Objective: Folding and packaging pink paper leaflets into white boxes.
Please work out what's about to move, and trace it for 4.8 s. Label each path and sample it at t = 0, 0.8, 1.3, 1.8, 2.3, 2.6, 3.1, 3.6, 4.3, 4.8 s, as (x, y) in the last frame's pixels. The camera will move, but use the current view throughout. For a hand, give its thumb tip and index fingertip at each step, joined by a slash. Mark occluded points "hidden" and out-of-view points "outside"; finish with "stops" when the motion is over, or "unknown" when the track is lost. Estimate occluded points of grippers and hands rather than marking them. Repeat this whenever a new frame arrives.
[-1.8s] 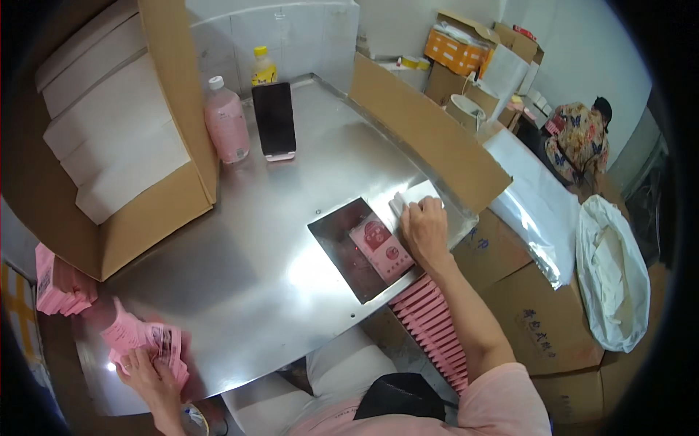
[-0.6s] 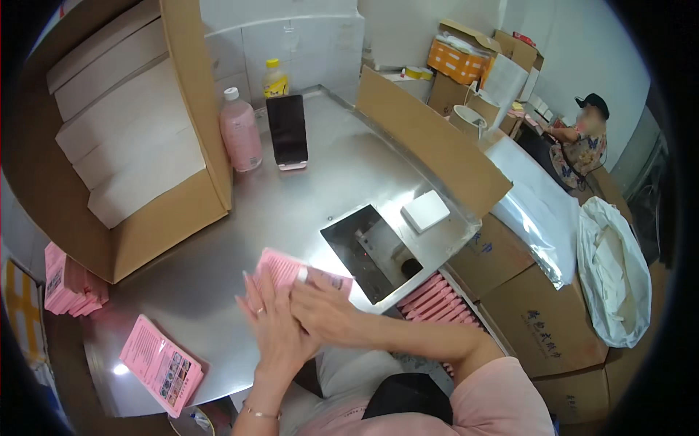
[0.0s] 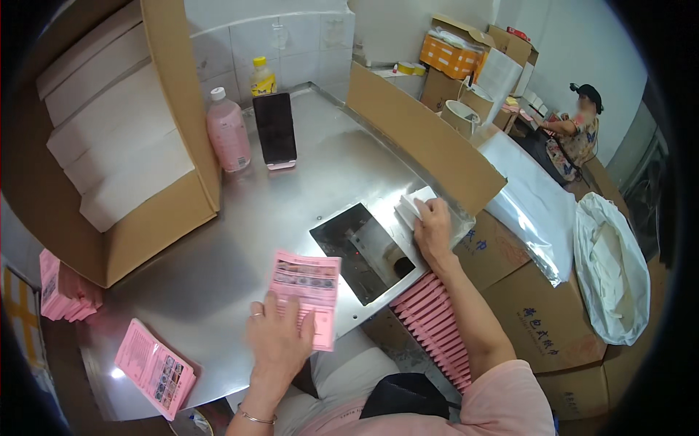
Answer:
long stack of white tissues: (139, 187) (139, 187) (139, 187) (137, 183) (136, 185) (138, 186) (102, 244) (230, 234) (220, 238) (224, 234)
pink printed wrapper: (305, 298) (339, 258) hidden hidden hidden hidden hidden hidden hidden hidden
left hand: (310, 323)/(295, 301) (306, 356)/(297, 328) (128, 223)/(103, 189) (118, 211)/(86, 213) (118, 210)/(93, 202) (119, 213)/(95, 199) (84, 297)/(42, 272) (182, 270)/(150, 241) (166, 267)/(131, 247) (191, 261)/(162, 238)
right hand: (417, 216)/(414, 206) (352, 263)/(358, 264) (164, 179)/(174, 137) (173, 169)/(203, 146) (169, 181)/(181, 139) (169, 179)/(178, 144) (165, 226)/(173, 174) (296, 232)/(295, 191) (361, 195)/(357, 166) (284, 232)/(285, 199)

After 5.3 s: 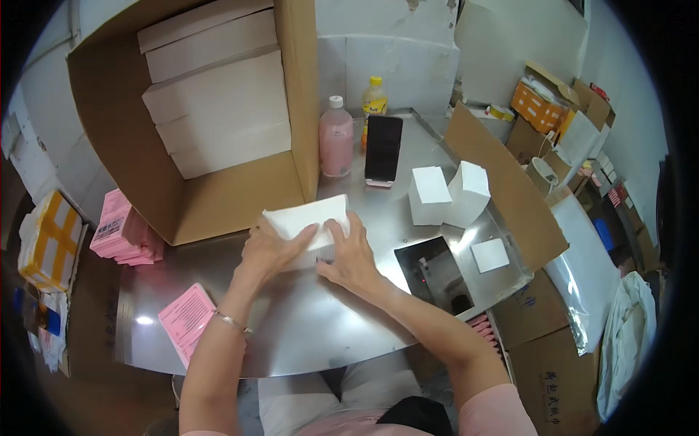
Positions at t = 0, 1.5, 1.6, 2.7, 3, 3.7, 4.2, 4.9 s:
long stack of white tissues: (308, 229) (444, 167) stops
short stack of white tissues: (469, 193) (504, 230) (503, 230) (491, 242) stops
pink printed wrapper: (191, 323) (191, 323) (191, 323) (191, 323) (190, 305) (377, 312) (353, 306) (367, 311)
folded white tissue: hidden hidden hidden (495, 220) (498, 222) (372, 323) (348, 308) hidden
folded white tissue: hidden hidden hidden hidden hidden hidden (496, 229) (366, 335)
left hand: (310, 231)/(259, 217) (427, 160)/(411, 166) (429, 159)/(410, 164) (186, 329)/(167, 305) (194, 322)/(192, 322) (366, 349)/(366, 315) (362, 337)/(350, 310) (361, 346)/(355, 312)
right hand: (326, 265)/(330, 221) (510, 262)/(495, 249) (506, 263)/(495, 250) (498, 239)/(498, 226) (491, 238)/(494, 234) (402, 327)/(393, 307) (463, 257)/(471, 247) (386, 342)/(374, 325)

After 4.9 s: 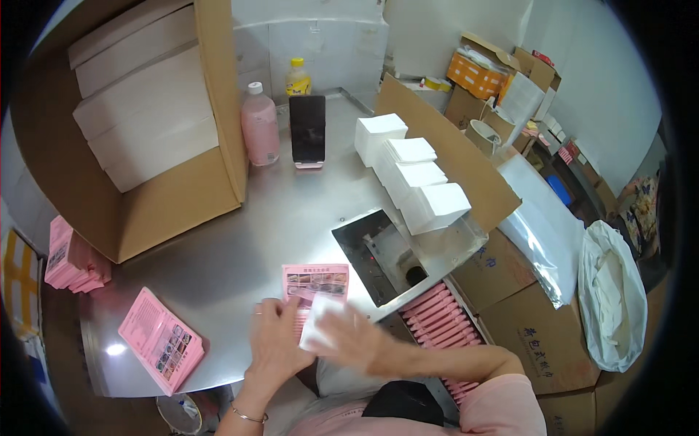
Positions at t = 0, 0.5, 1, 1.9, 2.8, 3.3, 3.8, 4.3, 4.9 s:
pink printed wrapper: (315, 299) (313, 293) (345, 266) (404, 273) hidden hidden hidden hidden hidden
pink printed wrapper: (161, 339) (161, 339) (161, 339) (314, 296) (314, 295) (323, 298) (320, 268) (368, 260) (398, 265)
folded white tissue: (320, 324) (320, 286) hidden hidden hidden hidden hidden hidden hidden
folded white tissue: hidden hidden hidden hidden (439, 194) (336, 297) (314, 271) hidden hidden
left hand: (317, 335)/(303, 302) (316, 324)/(301, 292) (311, 347)/(301, 301) (303, 322)/(308, 296) (333, 317)/(313, 292) (325, 325)/(313, 289) (326, 318)/(316, 289) (278, 347)/(281, 334) (197, 324)/(195, 311)
right hand: (343, 328)/(326, 312) (338, 309)/(320, 285) (341, 263)/(338, 252) (428, 215)/(429, 198) (426, 208)/(429, 209) (363, 304)/(352, 286) (321, 283)/(312, 263) (374, 260)/(377, 263) (425, 211)/(428, 209)

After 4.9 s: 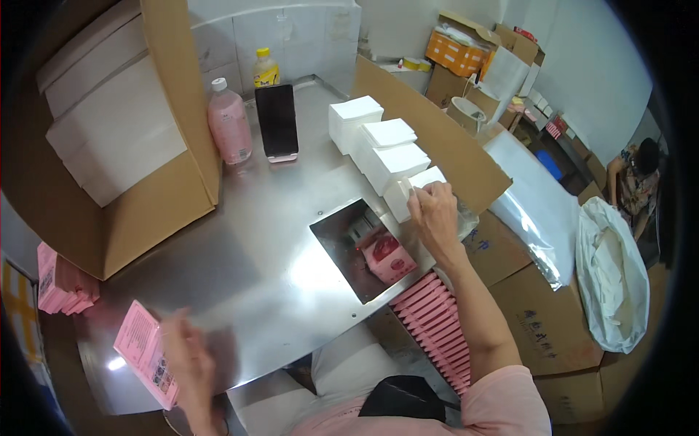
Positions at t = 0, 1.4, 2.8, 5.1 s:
pink printed wrapper: (146, 352) (309, 293) (356, 246) hidden
pink printed wrapper: hidden (148, 353) (148, 353) (344, 253)
left hand: (184, 335)/(180, 321) (333, 316)/(306, 286) (205, 370)/(198, 356) (293, 344)/(285, 307)
right hand: (411, 197)/(414, 195) (408, 202)/(412, 198) (374, 241)/(372, 229) (345, 257)/(344, 249)

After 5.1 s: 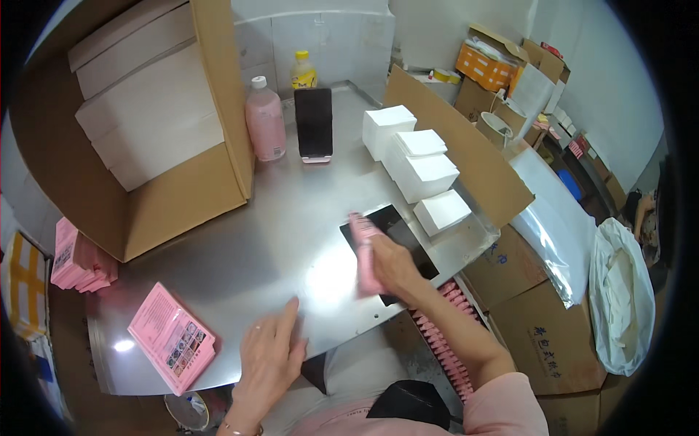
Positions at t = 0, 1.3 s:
pink printed wrapper: (171, 337) (336, 289)
folded white tissue: (444, 208) (327, 326)
left hand: (308, 342)/(305, 304) (327, 330)/(317, 295)
right hand: (366, 260)/(364, 252) (354, 319)/(339, 309)

